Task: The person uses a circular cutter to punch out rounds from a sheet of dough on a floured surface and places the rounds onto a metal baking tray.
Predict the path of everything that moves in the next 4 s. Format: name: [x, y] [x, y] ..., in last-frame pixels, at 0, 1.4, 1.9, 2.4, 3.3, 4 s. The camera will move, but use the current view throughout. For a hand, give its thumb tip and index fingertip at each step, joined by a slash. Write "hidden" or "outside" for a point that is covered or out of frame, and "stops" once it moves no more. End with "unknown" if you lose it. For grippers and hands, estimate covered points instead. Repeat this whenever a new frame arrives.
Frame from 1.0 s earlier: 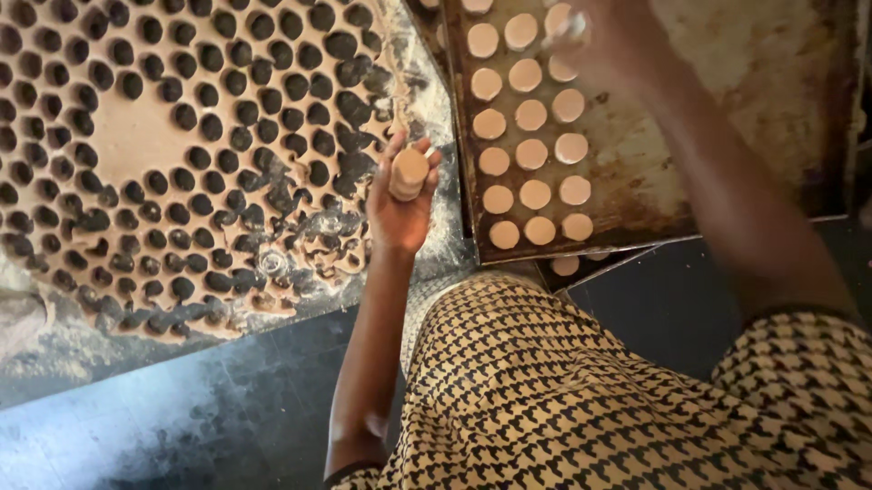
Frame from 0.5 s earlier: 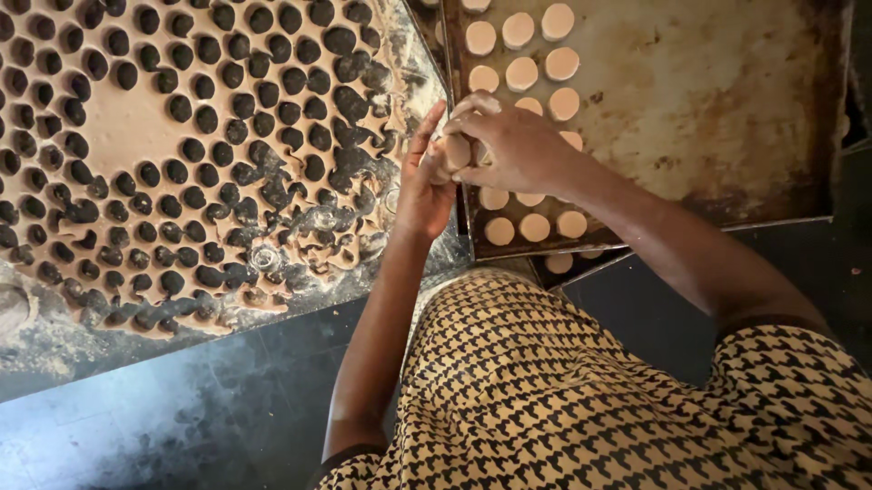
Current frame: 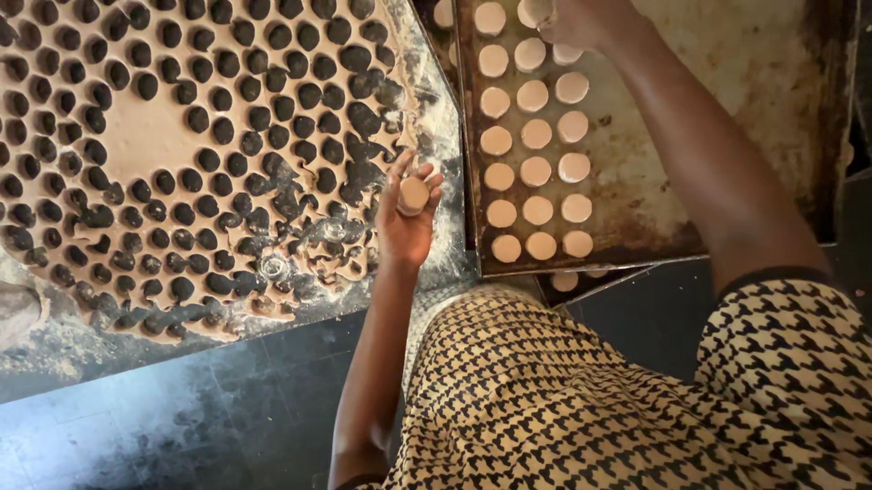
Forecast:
stack of dough rounds: [413, 195] [436, 180] [419, 188] [421, 183] outside hidden
left hand: [388, 178]/[409, 153] [412, 153]/[440, 135] [395, 165]/[419, 141] [389, 159]/[422, 130] [354, 194]/[409, 151] [312, 233]/[356, 182]
right hand: [540, 45]/[543, 18] [565, 42]/[573, 20] unknown

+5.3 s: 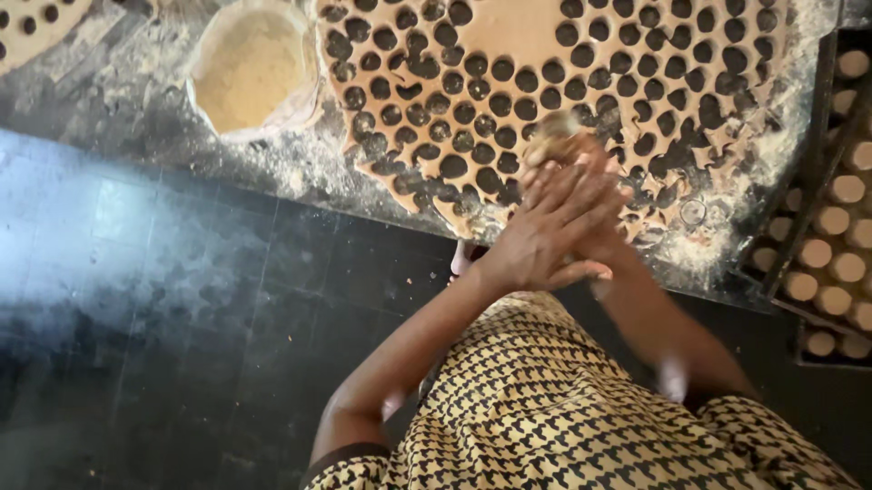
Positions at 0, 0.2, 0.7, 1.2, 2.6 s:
circular metal cutter: [556, 136] [631, 30] [509, 35] [479, 33] [489, 15]
left hand: [610, 278]/[623, 189] [567, 216]/[575, 155] [468, 186]/[468, 155] [439, 158]/[442, 123] [389, 57]/[407, 60]
right hand: [597, 142]/[555, 149] [669, 51]/[634, 45] [505, 55]/[512, 13] [474, 40]/[474, 12] [483, 34]/[488, 4]

